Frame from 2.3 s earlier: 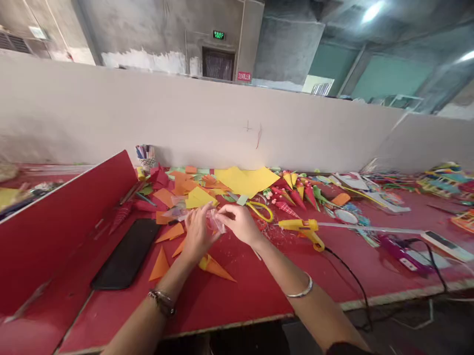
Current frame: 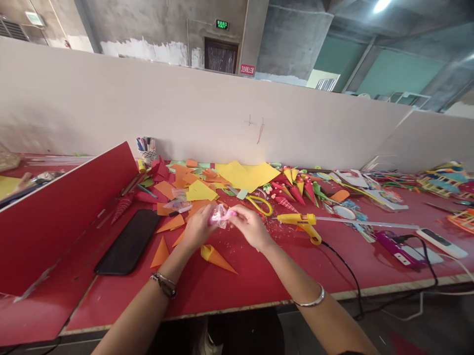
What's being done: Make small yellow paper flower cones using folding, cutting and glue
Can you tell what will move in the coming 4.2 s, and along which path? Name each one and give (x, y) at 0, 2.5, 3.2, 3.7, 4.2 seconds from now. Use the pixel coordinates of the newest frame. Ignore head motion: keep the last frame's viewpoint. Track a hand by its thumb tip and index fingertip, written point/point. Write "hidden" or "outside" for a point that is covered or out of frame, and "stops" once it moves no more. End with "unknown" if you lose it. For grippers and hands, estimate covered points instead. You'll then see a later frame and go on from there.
clear plastic bag of pink clay: (218, 216) (201, 215) stops
small pink clay ball: (230, 214) hidden hidden (218, 272) (230, 254)
left hand: (216, 220)/(217, 212) (203, 251)/(219, 224) (197, 243)/(228, 229) (185, 228)/(211, 214) (231, 257)/(236, 260)
right hand: (232, 213)/(228, 215) (189, 311)/(195, 243) (198, 303)/(200, 249) (216, 280)/(211, 250) (231, 256)/(227, 244)

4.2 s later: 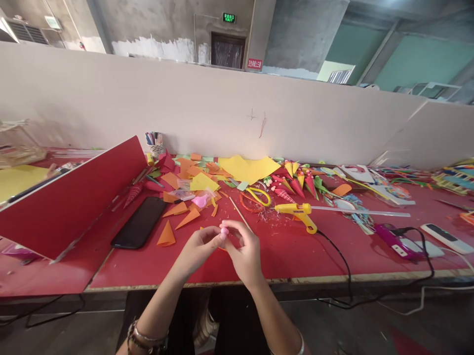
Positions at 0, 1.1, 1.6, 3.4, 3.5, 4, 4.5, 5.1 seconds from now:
small pink clay ball: (224, 232) (216, 222) (221, 226) hidden hidden hidden hidden hidden
left hand: (225, 234)/(230, 239) (217, 225)/(224, 224) (219, 225)/(227, 234) (188, 266)/(191, 223) (186, 275)/(197, 222) (185, 258)/(196, 220) (206, 237)/(220, 212) (198, 230)/(217, 208)
right hand: (224, 234)/(222, 223) (226, 235)/(220, 223) (223, 234)/(221, 214) (181, 284)/(188, 235) (181, 276)/(188, 228) (171, 298)/(180, 240) (196, 275)/(203, 227) (182, 292)/(187, 236)

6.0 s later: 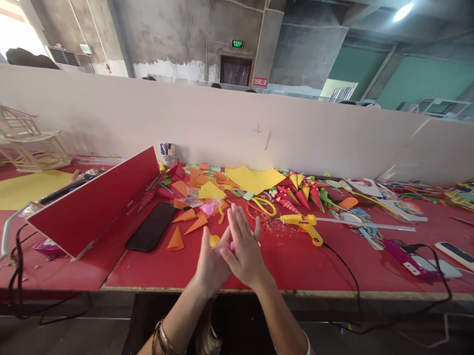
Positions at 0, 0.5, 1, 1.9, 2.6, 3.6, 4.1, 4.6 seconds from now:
small pink clay ball: (232, 246) (230, 243) hidden hidden (233, 245) (243, 236) hidden hidden
orange paper cone with yellow top: (216, 242) (216, 242) (216, 242) (216, 242) (216, 242) (228, 239) (234, 229) (237, 232)
right hand: (219, 245)/(229, 210) (219, 243)/(226, 210) (221, 249)/(233, 212) (207, 268)/(219, 220) (233, 247)/(226, 235) (244, 238)/(241, 233) (242, 239)/(240, 227) (232, 242)/(230, 232)

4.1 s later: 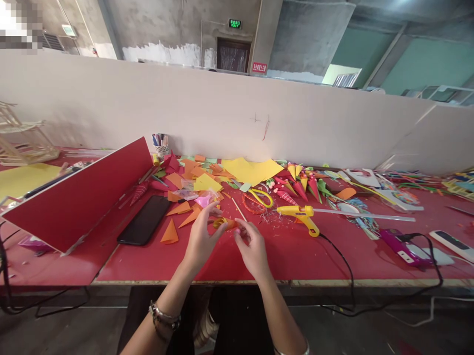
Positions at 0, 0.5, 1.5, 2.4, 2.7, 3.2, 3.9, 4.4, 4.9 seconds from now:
small pink clay ball: hidden hidden (238, 216) (237, 220) (237, 221) (237, 221) (236, 228) (237, 235) (240, 232)
orange paper cone with yellow top: (225, 224) (228, 227) (227, 226) (227, 227) (228, 227) (228, 228) (228, 236) (229, 241) (229, 244)
left hand: (223, 223)/(218, 204) (232, 229)/(226, 207) (233, 228)/(232, 220) (228, 231)/(230, 227) (234, 230)/(232, 224) (230, 232)/(231, 227) (243, 242)/(240, 240) (244, 247)/(245, 246) (244, 256)/(245, 241)
right hand: (237, 232)/(234, 220) (226, 235)/(224, 225) (241, 223)/(236, 214) (236, 233)/(230, 211) (239, 225)/(233, 212) (240, 231)/(241, 208) (239, 231)/(233, 213) (235, 237)/(228, 229) (237, 233)/(234, 230)

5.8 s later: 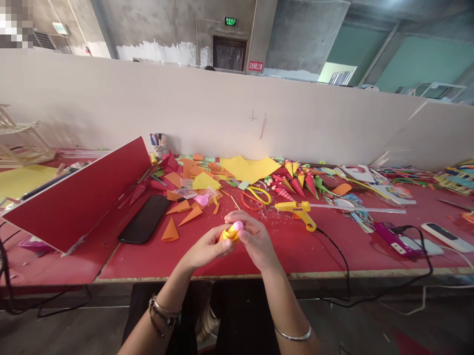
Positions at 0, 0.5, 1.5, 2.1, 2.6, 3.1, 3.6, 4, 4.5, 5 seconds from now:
clear plastic bag of pink clay: (204, 199) (204, 199) (204, 199) (204, 195) (225, 201) (223, 201) (223, 202) (212, 192) (205, 194) (204, 199)
small pink clay ball: (238, 226) (233, 219) (228, 208) (223, 209) (223, 209) (223, 209) (223, 209) (223, 209) (223, 209) (228, 206)
orange paper cone with yellow top: (230, 236) (229, 229) (227, 221) (226, 228) (226, 228) (226, 228) (226, 228) (226, 228) (226, 228) (223, 225)
left hand: (233, 239)/(238, 242) (227, 227)/(237, 223) (224, 227)/(226, 219) (210, 199)/(207, 190) (225, 207)/(225, 185) (225, 207)/(226, 186) (225, 207)/(227, 189) (211, 198)/(214, 184) (220, 203)/(218, 196) (228, 218)/(229, 201)
right hand: (238, 229)/(229, 223) (238, 234)/(231, 210) (226, 234)/(228, 221) (232, 231)/(234, 220) (239, 204)/(232, 198) (234, 205)/(228, 197) (230, 205)/(227, 209) (246, 192)/(242, 192) (240, 199)/(235, 196) (238, 200)/(237, 202)

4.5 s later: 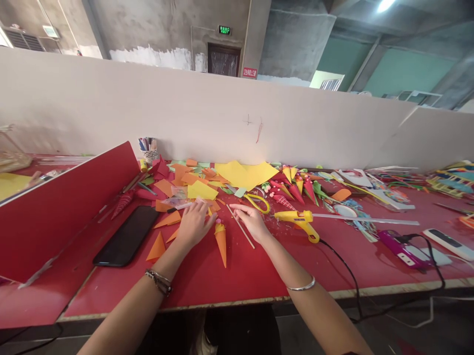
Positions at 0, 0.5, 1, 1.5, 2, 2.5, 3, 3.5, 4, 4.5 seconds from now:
small pink clay ball: (218, 221) (224, 218) (218, 204) (220, 206) (224, 208) (224, 209) (225, 209) (222, 206) (233, 224) (233, 224)
orange paper cone with yellow top: (221, 243) (218, 240) (213, 221) (216, 226) (218, 221) (218, 221) (219, 223) (217, 220) (218, 232) (218, 232)
left hand: (215, 215)/(213, 206) (224, 231)/(226, 212) (214, 211)/(219, 204) (228, 221)/(226, 211) (226, 224)/(226, 214) (226, 225)/(227, 213) (228, 227)/(230, 216) (226, 224)/(226, 217) (210, 211)/(205, 195) (199, 212)/(199, 198)
right hand: (237, 210)/(232, 206) (235, 211)/(234, 213) (241, 205)/(239, 215) (240, 206)/(238, 208) (236, 209)/(235, 209) (231, 216)/(228, 213) (229, 219)/(225, 213) (232, 216)/(229, 212) (237, 210)/(233, 209) (236, 212)/(231, 213)

